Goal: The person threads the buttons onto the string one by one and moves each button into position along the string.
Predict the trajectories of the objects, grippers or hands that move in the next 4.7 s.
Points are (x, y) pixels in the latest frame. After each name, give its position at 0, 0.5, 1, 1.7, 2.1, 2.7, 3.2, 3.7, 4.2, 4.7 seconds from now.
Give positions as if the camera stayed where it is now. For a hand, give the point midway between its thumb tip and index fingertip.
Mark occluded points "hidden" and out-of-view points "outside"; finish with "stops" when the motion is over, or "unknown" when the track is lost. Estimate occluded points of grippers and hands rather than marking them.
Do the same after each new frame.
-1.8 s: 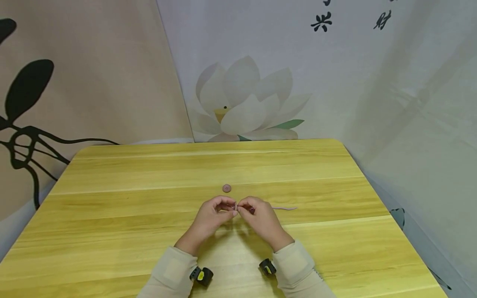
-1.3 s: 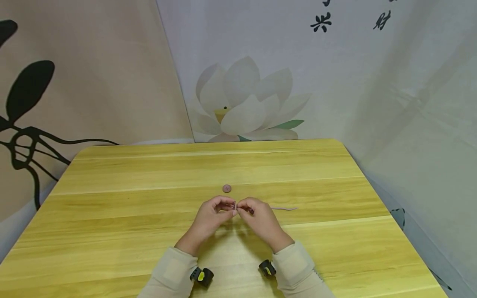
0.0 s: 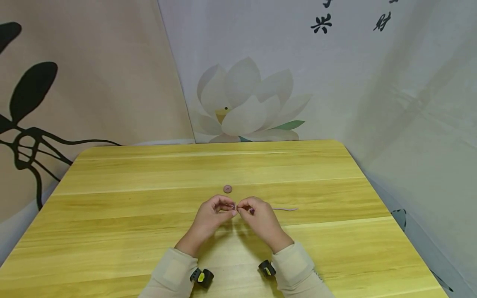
pink string: (277, 209) (277, 208) (278, 208) (278, 209) (278, 209) (278, 209) (278, 209) (280, 208) (237, 206) (239, 205)
mauve round button: (236, 208) (236, 208) (237, 208) (234, 208) (233, 208) (234, 209) (236, 209) (241, 209) (247, 209) (251, 209)
left hand: (231, 207) (232, 209) (232, 207) (229, 206) (228, 206) (229, 206) (228, 205) (225, 204) (223, 203) (221, 203)
right hand: (233, 209) (233, 209) (233, 210) (232, 208) (229, 208) (227, 209) (229, 210) (235, 211) (241, 212) (244, 212)

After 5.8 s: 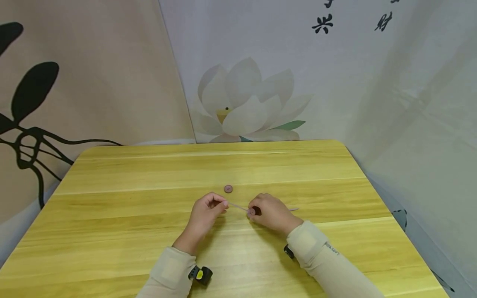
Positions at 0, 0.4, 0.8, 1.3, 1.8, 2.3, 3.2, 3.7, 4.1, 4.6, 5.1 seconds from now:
pink string: (240, 208) (239, 207) (239, 208) (239, 211) (277, 208) stops
left hand: (223, 203) (222, 203) (222, 204) (224, 204) (225, 204) (225, 204) (225, 202) (220, 192) (222, 187) stops
right hand: (245, 214) (244, 215) (243, 213) (237, 208) (230, 208) (226, 208) (228, 207) (232, 206) (234, 205) stops

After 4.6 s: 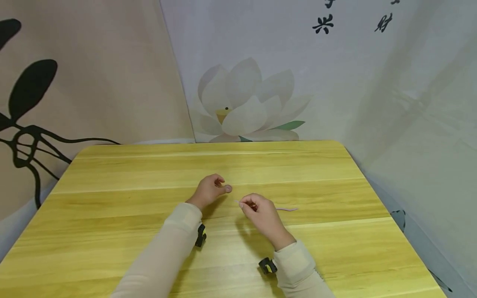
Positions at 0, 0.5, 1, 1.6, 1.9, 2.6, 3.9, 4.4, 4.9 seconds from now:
mauve round button: (228, 189) (228, 189) (228, 188) (227, 189) (226, 190) (219, 192) (227, 204) (231, 205) (231, 204)
left hand: (223, 185) (223, 188) (225, 189) (226, 191) (225, 191) (219, 193) (224, 204) stops

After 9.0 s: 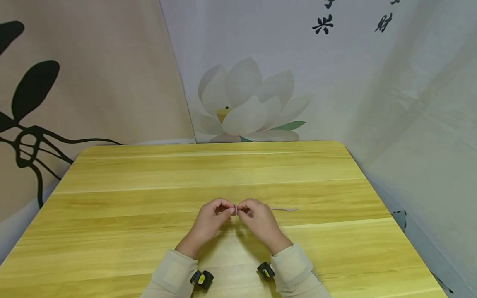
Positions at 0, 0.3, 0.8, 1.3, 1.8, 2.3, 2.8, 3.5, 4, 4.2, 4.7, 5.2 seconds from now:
pink string: (277, 209) (277, 209) (277, 209) (277, 209) (277, 209) (277, 209) (277, 209) (281, 209) (235, 208) stops
mauve round button: (236, 210) (235, 211) (233, 209) (232, 211) (233, 211) (235, 210) (237, 211) (241, 212) (243, 213) stops
left hand: (231, 209) (229, 209) (226, 206) (227, 206) (227, 206) (227, 205) (225, 206) (223, 206) stops

